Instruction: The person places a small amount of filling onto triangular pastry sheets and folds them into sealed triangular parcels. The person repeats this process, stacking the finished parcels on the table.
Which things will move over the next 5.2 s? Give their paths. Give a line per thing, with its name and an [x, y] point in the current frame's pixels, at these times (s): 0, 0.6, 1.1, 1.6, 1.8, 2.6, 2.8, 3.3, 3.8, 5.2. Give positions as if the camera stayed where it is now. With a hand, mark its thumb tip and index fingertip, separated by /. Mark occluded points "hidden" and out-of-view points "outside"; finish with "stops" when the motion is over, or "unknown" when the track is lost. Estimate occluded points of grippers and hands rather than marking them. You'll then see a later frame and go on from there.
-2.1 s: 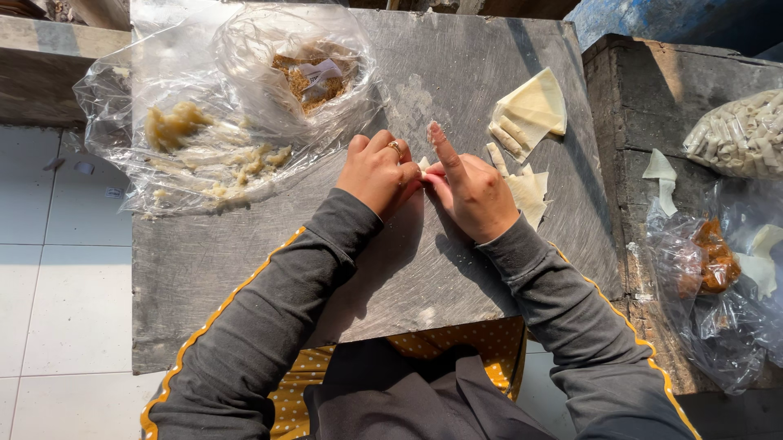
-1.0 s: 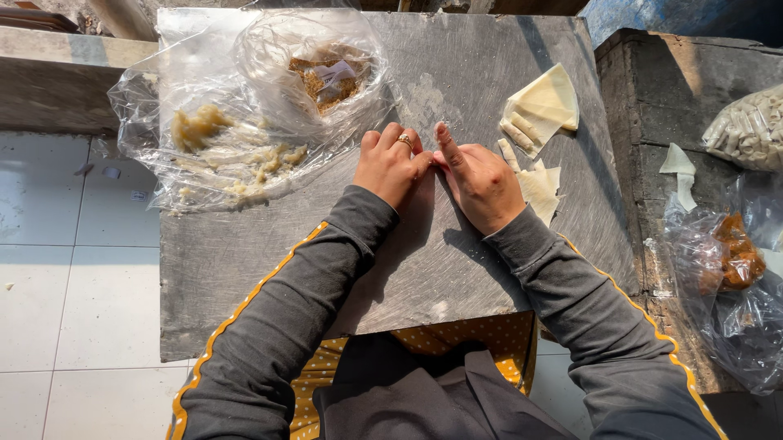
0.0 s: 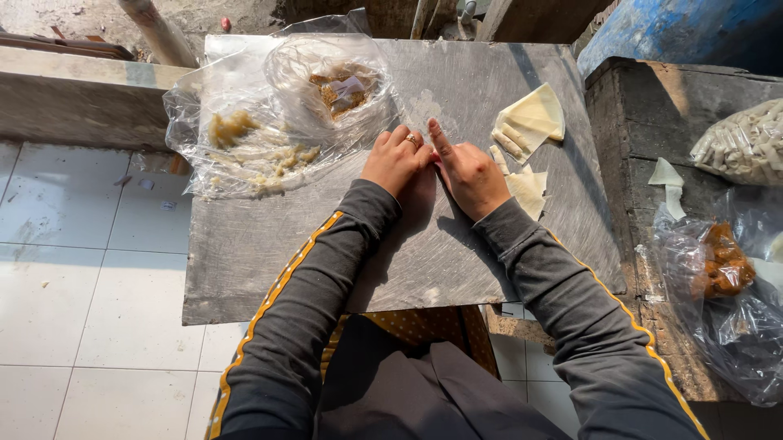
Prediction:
small rolled pastry: hidden [433, 166] [438, 176] [437, 180] [443, 184] [459, 163] [463, 163] [527, 111] [561, 128] [531, 146]
left hand: [423, 157]/[425, 152] [421, 165]/[426, 159] [427, 183]/[433, 168] [430, 180]/[435, 171] [436, 185]/[441, 172] [446, 166]/[456, 156] [447, 184]/[455, 151] [428, 200]/[430, 164] [438, 199]/[450, 174] [438, 205]/[445, 190]
right hand: [436, 161]/[433, 120] [436, 169]/[446, 116] [442, 174]/[473, 112] [441, 181]/[468, 115] [446, 177]/[471, 112] [461, 176]/[483, 110] [463, 178]/[501, 110] [527, 137]/[568, 82] [571, 135]/[590, 81] [567, 136]/[593, 89]

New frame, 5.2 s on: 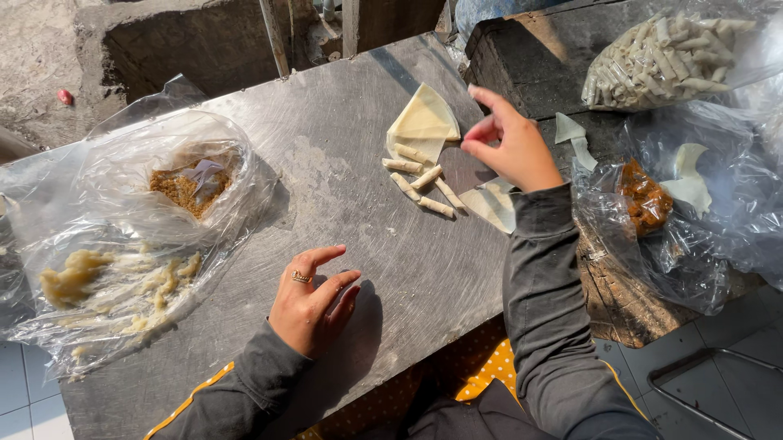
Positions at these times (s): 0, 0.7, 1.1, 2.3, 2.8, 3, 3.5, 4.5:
triangular pastry sheet: [423, 122] [434, 140] [366, 310] [302, 263] [321, 264] [326, 259] stops
left hand: [353, 290]/[354, 273] [353, 291]/[354, 271] [353, 305]/[366, 271] [332, 247]/[311, 191] [332, 250]/[335, 212] [347, 256]/[333, 214] [356, 260]/[343, 217] [355, 261]/[344, 219]
right hand: [464, 148]/[471, 91] [452, 133]/[495, 79] [385, 267]/[382, 188] [353, 234]/[351, 166] [350, 231]/[340, 178] [380, 182]/[381, 139] [462, 124]/[458, 91] [450, 122]/[462, 77]

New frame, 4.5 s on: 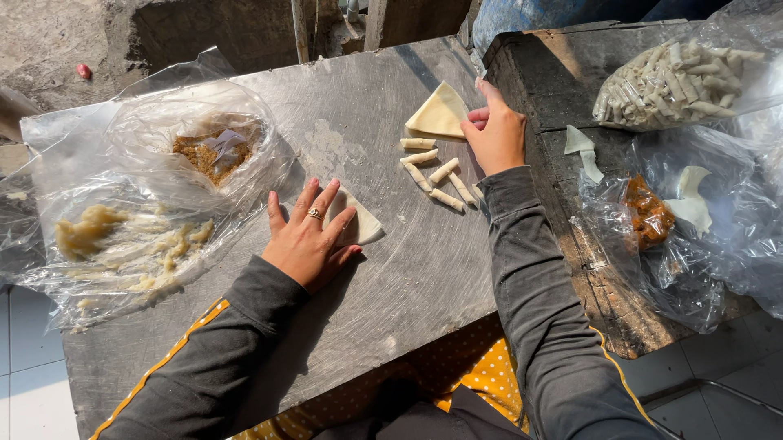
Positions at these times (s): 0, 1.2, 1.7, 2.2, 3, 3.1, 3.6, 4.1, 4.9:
triangular pastry sheet: [440, 114] [345, 193] [327, 207] [338, 212] [388, 226] [380, 240] [358, 237] [346, 233] [341, 224]
triangular pastry sheet: hidden hidden hidden hidden [267, 230] [275, 227] [316, 214] [265, 254] [265, 254]
left hand: [359, 250]/[351, 208] [324, 213]/[342, 197] [324, 217]/[329, 209] [337, 227]/[340, 220] [278, 228]/[260, 217] [326, 255]/[306, 222] [338, 248]/[330, 242] [341, 263]/[316, 244] [340, 265]/[326, 251]
right hand: [464, 123]/[479, 78] [372, 206]/[359, 171] [348, 230]/[349, 171] [352, 220]/[359, 161] [382, 202]/[368, 152] [365, 225]/[345, 172] [364, 228]/[344, 165] [374, 237]/[347, 194] [378, 238]/[362, 174]

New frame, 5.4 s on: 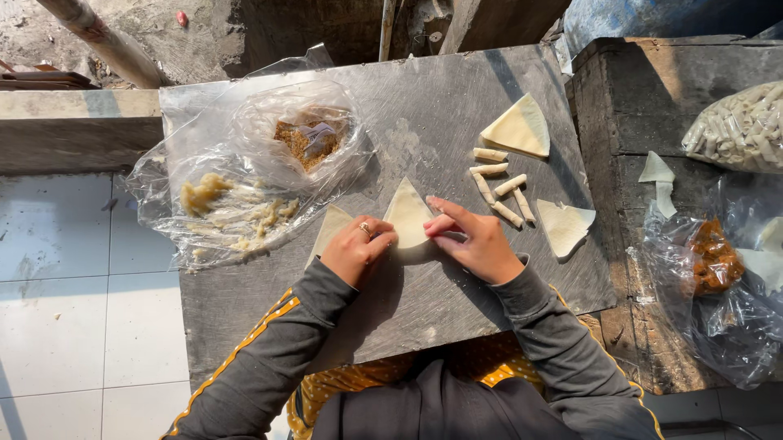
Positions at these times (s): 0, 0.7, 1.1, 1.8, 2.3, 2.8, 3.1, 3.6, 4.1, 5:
triangular pastry sheet: [329, 230] [329, 230] [329, 230] [348, 237] [401, 276] [416, 278] [429, 293] [418, 250] stops
left hand: [385, 245]/[394, 235] [380, 260]/[395, 246] [381, 262]/[396, 248] [350, 232]/[336, 223] [406, 275]/[382, 248] [395, 270]/[399, 258] [399, 299]/[393, 298] [389, 272]/[399, 261] [390, 282]/[393, 272] [410, 294]/[396, 279]
right hand: [435, 239]/[432, 198] [437, 254]/[434, 208] [433, 259]/[436, 210] [445, 253]/[468, 214] [426, 274]/[462, 215] [451, 269]/[490, 211] [459, 302]/[508, 251] [448, 264]/[454, 217] [446, 267]/[450, 213] [517, 152]/[524, 108]

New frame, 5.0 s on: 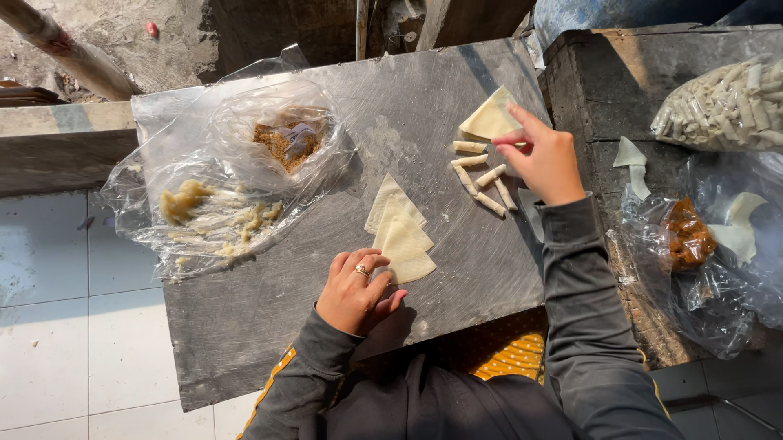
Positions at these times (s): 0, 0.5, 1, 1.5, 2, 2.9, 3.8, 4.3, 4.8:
triangular pastry sheet: [493, 117] [483, 115] [485, 115] [519, 110] [531, 114] [445, 192] [408, 251] [404, 260] [443, 261]
left hand: [402, 292]/[387, 279] [398, 288]/[386, 281] [398, 288]/[385, 280] [398, 288]/[385, 281] [431, 275]/[420, 257] [438, 209]/[423, 186] [427, 280]/[421, 268] [411, 282]/[405, 279] [326, 279]/[319, 270]
right hand: [501, 146]/[505, 102] [473, 129]/[489, 84] [484, 120]/[501, 79] [552, 102]/[592, 75] [575, 101]/[617, 76] [463, 215]/[497, 147] [435, 273]/[475, 205] [432, 270]/[470, 220] [473, 242]/[498, 202]

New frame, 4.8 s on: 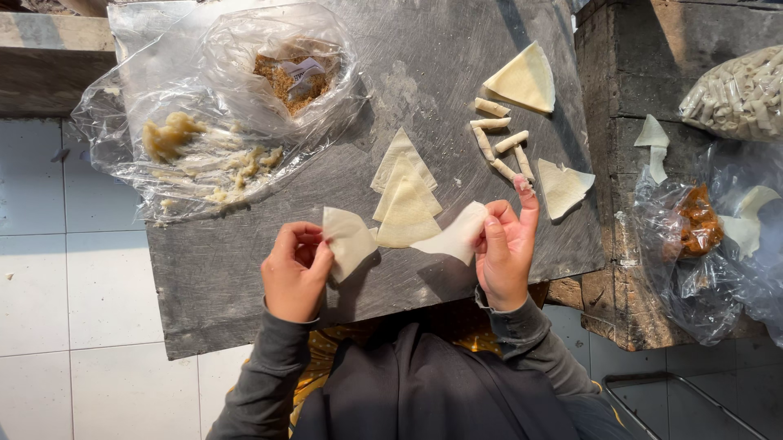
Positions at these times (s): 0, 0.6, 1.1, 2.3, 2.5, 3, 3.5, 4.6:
triangular pastry sheet: [456, 236] [425, 275] [415, 222] [413, 230] stops
triangular pastry sheet: [347, 241] [328, 231] [328, 231] [328, 231] [328, 231] [351, 245] [391, 252] [424, 255]
left hand: [325, 243]/[318, 233] [415, 267]/[412, 258] [384, 254]/[394, 244] [380, 267]/[389, 254] [382, 272]/[386, 258] [339, 233]/[325, 225] [391, 246]/[368, 223] [408, 274]/[392, 235]
right hand: [487, 218]/[519, 178] [444, 282]/[432, 201] [444, 244]/[445, 197] [434, 260]/[450, 207] [429, 271]/[449, 207] [431, 276]/[462, 224] [418, 265]/[441, 199] [446, 265]/[471, 201]

